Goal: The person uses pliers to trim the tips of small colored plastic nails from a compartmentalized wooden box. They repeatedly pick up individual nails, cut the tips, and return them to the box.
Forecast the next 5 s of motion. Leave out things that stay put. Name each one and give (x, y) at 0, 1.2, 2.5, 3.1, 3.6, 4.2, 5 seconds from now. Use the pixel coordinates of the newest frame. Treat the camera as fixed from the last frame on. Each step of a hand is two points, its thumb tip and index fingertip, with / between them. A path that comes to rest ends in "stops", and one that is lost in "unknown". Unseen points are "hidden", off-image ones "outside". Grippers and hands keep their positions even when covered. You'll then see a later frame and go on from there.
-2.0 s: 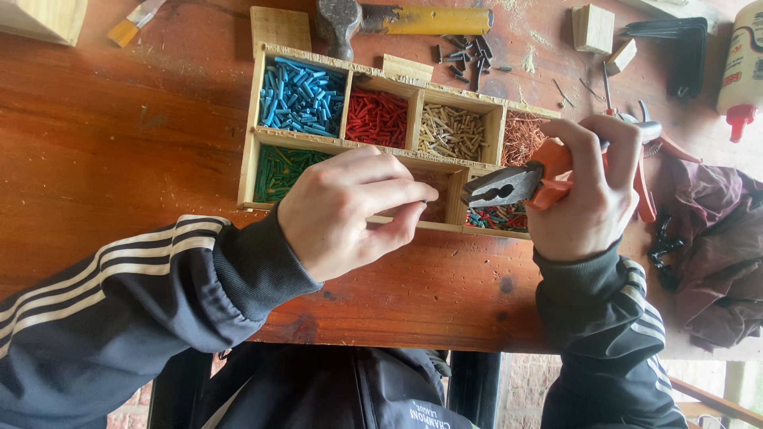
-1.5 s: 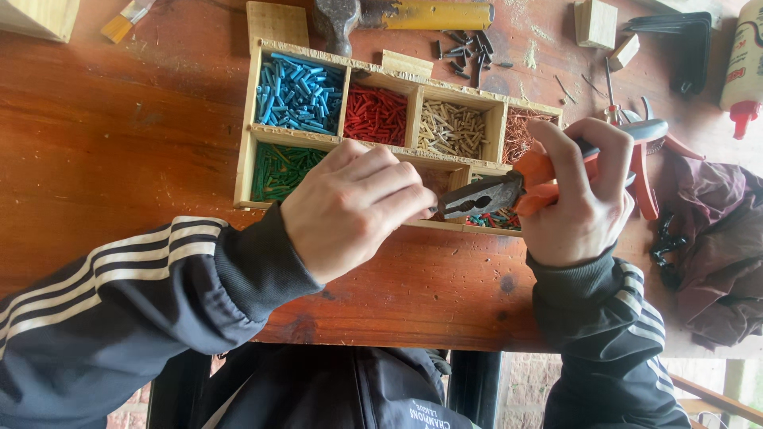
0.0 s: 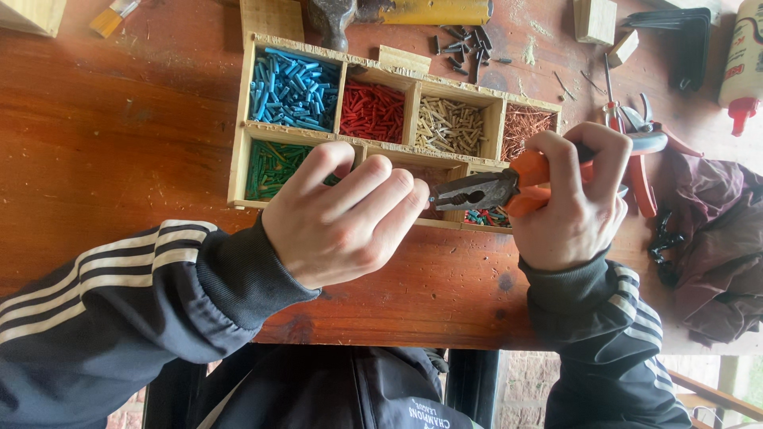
small blue plastic nail: (430, 199) hidden (431, 196) (432, 199) (428, 196) (424, 190) (420, 183)
right hand: (560, 182)/(534, 150) (542, 177)/(527, 156) (549, 186)/(527, 156) (546, 186)/(524, 163) (546, 190)/(518, 161) (540, 178)/(527, 159) (551, 188)/(528, 163)

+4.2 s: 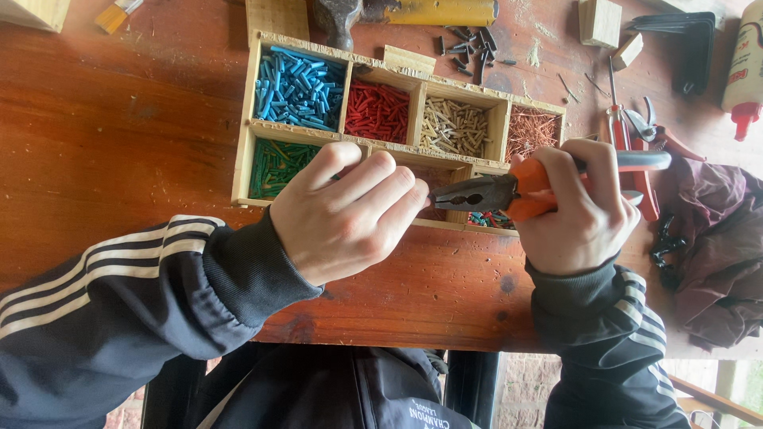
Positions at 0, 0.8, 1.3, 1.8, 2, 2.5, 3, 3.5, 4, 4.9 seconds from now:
orange-handled combination pliers: (519, 191) (526, 185) (587, 144) (610, 132) (606, 133) (593, 136) (591, 138) (582, 139) (613, 156) (490, 249)
small blue plastic nail: (430, 191) (426, 184) hidden hidden hidden hidden hidden hidden (394, 157) (415, 172)
left hand: (417, 177)/(396, 200) (424, 175)/(408, 182) (395, 153)/(398, 160) (393, 157)/(406, 157) (389, 148)/(401, 147) (389, 147)/(399, 148) (371, 141)/(375, 145) (369, 140)/(378, 144) (385, 156)/(406, 152) (403, 176)/(417, 173)
right hand: (544, 181)/(532, 161) (555, 191)/(533, 165) (562, 146)/(582, 145) (573, 129)/(611, 148) (567, 131)/(606, 149) (566, 140)/(592, 147) (566, 144)/(594, 153) (566, 149)/(588, 153) (607, 142)/(617, 106) (445, 268)/(439, 259)

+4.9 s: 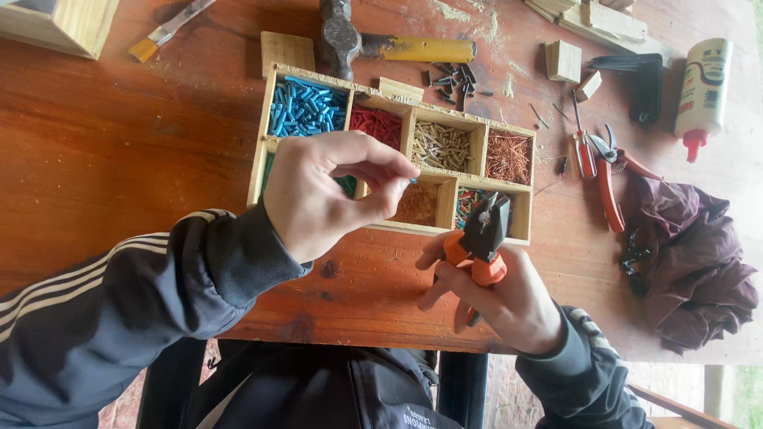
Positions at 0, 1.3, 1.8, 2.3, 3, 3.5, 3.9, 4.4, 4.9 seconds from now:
orange-handled combination pliers: (477, 251) (437, 240) (435, 241) (435, 241) (443, 240) (476, 221) (475, 217) (491, 222) (514, 223)
small blue plastic nail: (412, 181) (419, 206) (421, 209) (420, 207) (419, 205) (407, 192) stops
left hand: (402, 184)/(414, 181) (406, 208)/(411, 212) (404, 207)/(413, 211) (405, 209)/(410, 214) (402, 207)/(407, 211) (394, 200)/(400, 196) (395, 201)/(408, 194) (391, 201)/(411, 199) (397, 204)/(407, 198)
right hand: (438, 269)/(433, 262) (429, 272)/(406, 259) (426, 271)/(410, 269) (429, 273)/(429, 324) (441, 272)/(446, 331) (480, 251)/(484, 237) (482, 252)/(489, 203) (497, 259)/(502, 205) (515, 253)/(524, 199)

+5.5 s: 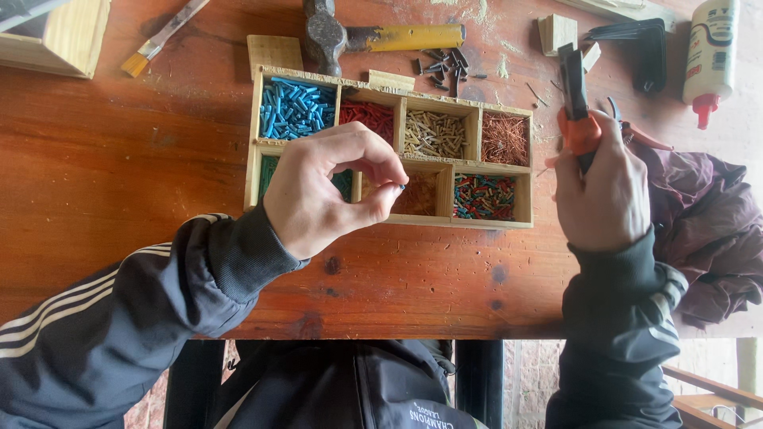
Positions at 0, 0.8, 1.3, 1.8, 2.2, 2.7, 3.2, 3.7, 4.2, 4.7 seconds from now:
orange-handled combination pliers: (579, 124) (584, 114) (584, 114) (593, 112) (604, 114) (593, 116) (540, 128) (539, 132) (546, 127) (546, 127)
small blue plastic nail: (402, 187) (401, 184) (320, 95) hidden hidden hidden hidden hidden hidden hidden
left hand: (397, 189)/(400, 186) (393, 183)/(395, 180) (312, 82)/(310, 90) (305, 80)/(309, 67) (361, 112)/(365, 102) (502, 308)/(492, 302) (447, 292)/(413, 289) (441, 288)/(412, 285) (425, 287)/(420, 284) (429, 286)/(422, 281)
right hand: (570, 153)/(576, 120) (576, 129)/(587, 101) (571, 129)/(582, 102) (578, 128)/(582, 103) (583, 123)/(587, 100) (569, 118)/(580, 138) (519, 152)/(542, 154) (521, 153)/(552, 133) (550, 136)/(568, 126) (485, 195)/(486, 185)

